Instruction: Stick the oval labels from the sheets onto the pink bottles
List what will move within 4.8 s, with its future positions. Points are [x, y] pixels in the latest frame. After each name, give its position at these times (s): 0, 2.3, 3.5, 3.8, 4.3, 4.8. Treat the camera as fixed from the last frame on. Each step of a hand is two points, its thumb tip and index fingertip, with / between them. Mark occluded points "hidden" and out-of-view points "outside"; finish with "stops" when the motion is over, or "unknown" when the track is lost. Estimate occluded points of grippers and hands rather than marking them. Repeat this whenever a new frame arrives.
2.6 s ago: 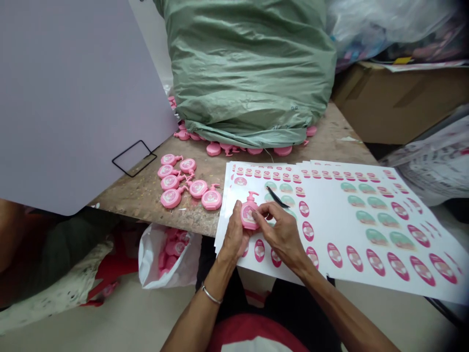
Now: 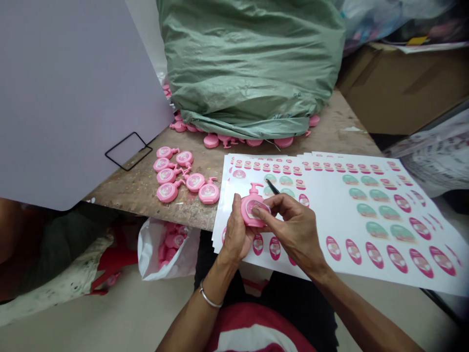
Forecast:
pink pump bottle: [254, 210] [258, 208] [187, 198] [155, 184] [125, 224] hidden
pink pump bottle: [166, 176] [166, 176] [166, 176] [162, 175] [135, 249] hidden
pink pump bottle: [167, 193] [167, 193] [167, 193] [167, 193] [142, 261] hidden
pink pump bottle: [195, 182] [195, 182] [195, 182] [190, 181] [145, 220] hidden
pink pump bottle: [209, 194] [209, 194] [209, 194] [203, 193] [155, 240] hidden
right hand: [256, 207]/[264, 212] [294, 189]/[293, 180] [228, 214]/[232, 182] [198, 211]/[193, 175] [157, 248]/[138, 223] [144, 216]/[136, 209]

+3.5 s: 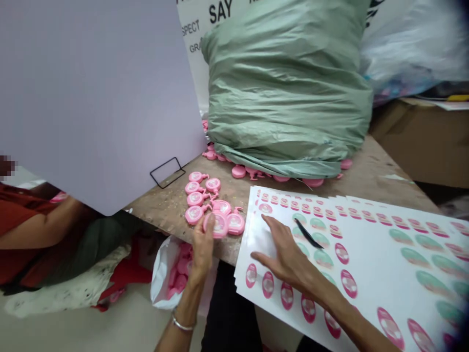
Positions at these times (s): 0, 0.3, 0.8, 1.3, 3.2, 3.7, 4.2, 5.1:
black tweezers: [308, 235] [308, 235] [308, 235] [308, 235] [308, 235] [308, 235] [308, 235] [300, 226]
large green sack: [287, 86] [287, 86] [287, 86] [287, 86] [302, 45] [289, 86] stops
pink pump bottle: [216, 225] [187, 205] [155, 238] hidden hidden hidden hidden hidden
pink pump bottle: [196, 199] [195, 198] [161, 266] hidden hidden hidden hidden hidden
pink pump bottle: [194, 214] [195, 215] [162, 281] hidden hidden hidden hidden hidden
pink pump bottle: [221, 207] [217, 207] [171, 238] hidden hidden hidden hidden hidden
pink pump bottle: [235, 223] [228, 221] [178, 261] hidden hidden hidden hidden hidden
left hand: [213, 216]/[215, 214] [189, 196]/[191, 196] [149, 249]/[157, 246] [147, 219]/[153, 226] [244, 149]/[242, 153] [242, 153]/[239, 151] [264, 165]/[262, 165] [255, 219]/[272, 221]
right hand: [256, 249]/[261, 216] [221, 239]/[221, 202] [177, 271]/[167, 240] [175, 234]/[169, 226] [342, 61]/[345, 71] unknown

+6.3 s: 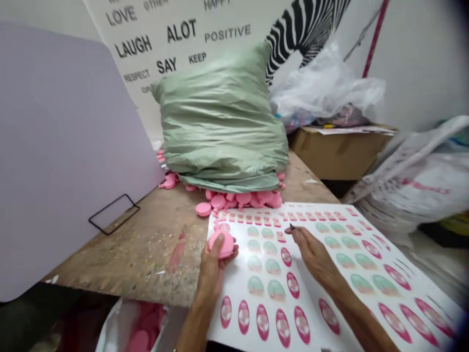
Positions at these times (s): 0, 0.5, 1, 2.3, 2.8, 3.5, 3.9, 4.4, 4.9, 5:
black tweezers: [295, 228] [266, 237] [243, 231] [238, 223] [253, 236] [263, 248] stops
pink pump bottle: [221, 243] [212, 251] [216, 236] [213, 240] [224, 247] [233, 253] [232, 253] [232, 253] [229, 253] [228, 254]
left hand: [227, 236]/[227, 234] [214, 241]/[215, 240] [215, 226]/[217, 226] [215, 231]/[216, 229] [210, 231]/[229, 233] [218, 237]/[237, 237] [215, 237]/[235, 237] [215, 237]/[236, 237] [228, 241]/[235, 239] [231, 244]/[233, 240]
right hand: [292, 233]/[286, 235] [263, 233]/[265, 244] [236, 227]/[236, 229] [226, 220]/[235, 224] [237, 237]/[234, 232] [242, 248]/[240, 242] [240, 249]/[238, 242] [241, 249]/[239, 242] [241, 248]/[242, 240] [240, 246]/[247, 231]

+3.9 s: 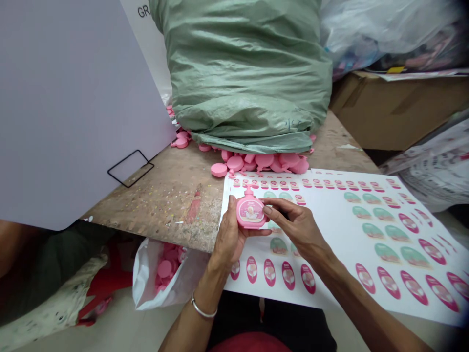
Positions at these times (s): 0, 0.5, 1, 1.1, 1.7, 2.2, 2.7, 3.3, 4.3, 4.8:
black tweezers: [277, 208] [277, 208] [278, 209] [276, 206] [217, 169] [258, 219] [301, 298] [461, 346] [277, 229] [269, 227]
white sheet of oval labels: [276, 233] [276, 233] [276, 233] [276, 233] [276, 233] [276, 233] [278, 229] [386, 241] [375, 231] [375, 231]
pink pump bottle: [251, 212] [251, 212] [249, 212] [247, 212] [195, 198] stops
pink pump bottle: hidden hidden hidden hidden hidden [232, 208] [220, 216] [246, 220] [230, 225] [238, 234]
pink pump bottle: [219, 169] [219, 169] [219, 169] [219, 169] [215, 169] [238, 180] stops
left hand: [234, 196]/[256, 197] [234, 196]/[256, 197] [250, 200]/[255, 198] [253, 203]/[253, 200] [193, 188]/[192, 192] [236, 203]/[238, 202] [227, 210]/[227, 205] [251, 213]/[252, 210] [240, 218]/[236, 215] [242, 225]/[243, 224]
right hand: [263, 209]/[259, 202] [264, 209]/[260, 202] [264, 208]/[263, 201] [262, 206]/[269, 192] [219, 172]/[220, 166] [252, 227]/[252, 202] [317, 293]/[295, 278] outside/[439, 316] [276, 228]/[274, 229] [268, 226]/[268, 229]

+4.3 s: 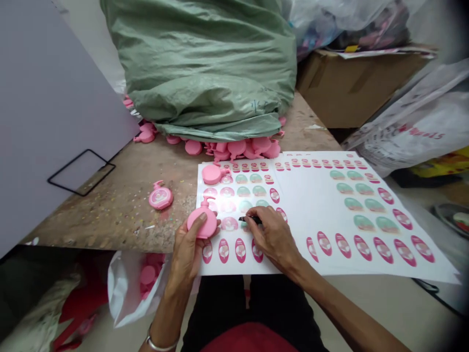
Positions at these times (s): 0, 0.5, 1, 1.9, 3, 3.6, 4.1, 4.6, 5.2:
black tweezers: [251, 219] [243, 218] [242, 220] [241, 224] [229, 209] [221, 190] [226, 215] [224, 219] [236, 202]
pink pump bottle: [202, 223] [211, 231] [211, 230] [217, 231] [214, 233] [163, 206] stops
pink pump bottle: [213, 173] [213, 173] [213, 173] [213, 173] [213, 173] [203, 206] [201, 203] [202, 202] [211, 212]
left hand: [210, 215]/[208, 210] [213, 221]/[216, 219] [212, 219]/[215, 217] [200, 220]/[218, 215] [202, 226]/[209, 221] [194, 201]/[195, 194] [204, 196]/[205, 192] [206, 194]/[207, 192] [201, 194]/[215, 193]
right hand: [250, 218]/[248, 219] [243, 216]/[243, 220] [237, 220]/[242, 221] [226, 224]/[224, 218] [217, 221]/[229, 195] [215, 194]/[207, 190] [221, 214]/[224, 217] [218, 219]/[223, 221] [225, 205]/[223, 199]

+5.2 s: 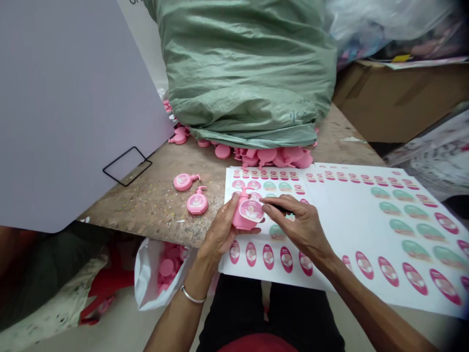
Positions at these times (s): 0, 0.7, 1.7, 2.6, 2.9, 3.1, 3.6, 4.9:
black tweezers: [277, 206] [275, 213] [272, 196] [278, 196] [271, 206] [273, 208] [282, 208] [275, 209]
pink pump bottle: [245, 213] [250, 219] [260, 224] [209, 197] stops
left hand: [240, 195]/[251, 196] [238, 195]/[258, 200] [268, 230]/[262, 211] [254, 207]/[252, 205] [248, 206]/[245, 204] [248, 205]/[244, 203] [244, 202]/[242, 199] [237, 194]/[253, 196]
right hand: [265, 208]/[262, 202] [264, 214]/[258, 208] [258, 212]/[268, 184] [268, 199]/[268, 199] [269, 206]/[271, 209] [270, 205]/[272, 210] [267, 204]/[274, 207] [263, 207]/[259, 203]

